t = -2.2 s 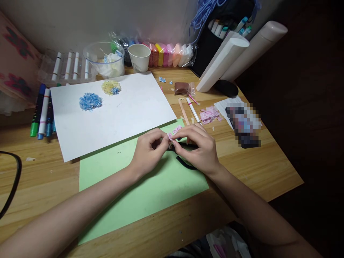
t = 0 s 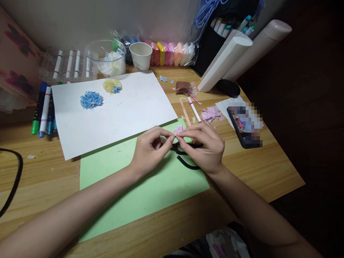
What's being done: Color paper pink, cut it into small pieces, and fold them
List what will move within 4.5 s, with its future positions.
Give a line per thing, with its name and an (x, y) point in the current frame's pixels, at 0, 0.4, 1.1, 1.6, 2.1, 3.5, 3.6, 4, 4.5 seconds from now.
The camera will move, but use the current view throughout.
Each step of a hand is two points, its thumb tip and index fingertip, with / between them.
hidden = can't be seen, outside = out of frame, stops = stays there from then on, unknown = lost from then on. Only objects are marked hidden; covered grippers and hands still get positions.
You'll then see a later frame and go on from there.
left hand: (174, 137)/(175, 139) (175, 137)/(177, 140) (174, 137)/(178, 140) (174, 137)/(177, 140) (174, 137)/(176, 137) (171, 137)/(172, 141) (170, 136)/(172, 140) (171, 137)/(171, 139) (169, 136)/(168, 141)

